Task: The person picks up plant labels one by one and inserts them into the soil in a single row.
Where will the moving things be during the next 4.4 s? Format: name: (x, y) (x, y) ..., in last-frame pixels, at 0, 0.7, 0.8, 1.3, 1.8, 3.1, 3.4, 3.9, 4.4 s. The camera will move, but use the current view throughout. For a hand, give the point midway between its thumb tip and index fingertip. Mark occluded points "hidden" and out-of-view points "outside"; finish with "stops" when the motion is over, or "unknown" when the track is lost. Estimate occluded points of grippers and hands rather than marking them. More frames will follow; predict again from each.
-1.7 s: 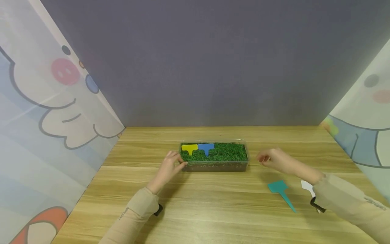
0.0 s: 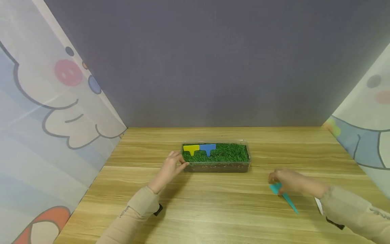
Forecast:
teal plant label: (284, 194) (284, 194) (284, 194) (283, 193) (283, 193) (284, 188) (285, 184) (284, 176) (279, 166)
right hand: (277, 196) (277, 195) (277, 195) (278, 194) (278, 194) (278, 191) (278, 186) (277, 175) (273, 163)

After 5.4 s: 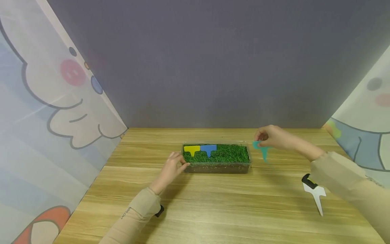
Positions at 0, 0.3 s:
teal plant label: (264, 149) (256, 145)
right hand: (259, 146) (252, 142)

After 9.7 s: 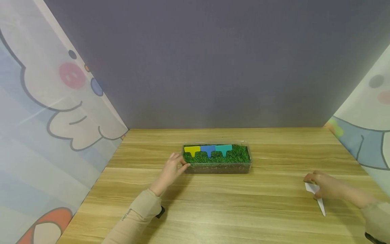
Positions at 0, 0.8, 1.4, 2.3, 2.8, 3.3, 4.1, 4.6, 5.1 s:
white plant label: (318, 195) (322, 197) (320, 196) (320, 195) (317, 196) (311, 192) (298, 176) (287, 164) (277, 154)
right hand: (315, 194) (317, 195) (322, 196) (325, 199) (323, 198) (317, 191) (303, 172) (294, 160) (285, 149)

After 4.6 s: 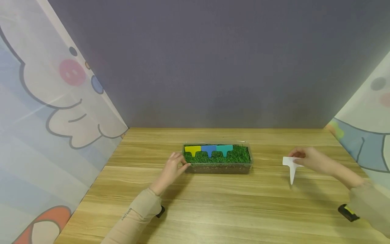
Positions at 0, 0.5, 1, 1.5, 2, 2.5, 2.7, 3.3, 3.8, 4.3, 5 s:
white plant label: (292, 166) (282, 155) (271, 147) (261, 142) (252, 141) (245, 142) (244, 143) (242, 146) (241, 149) stops
right hand: (295, 161) (287, 150) (275, 141) (265, 136) (256, 136) (249, 138) (247, 139) (245, 144) (244, 147) stops

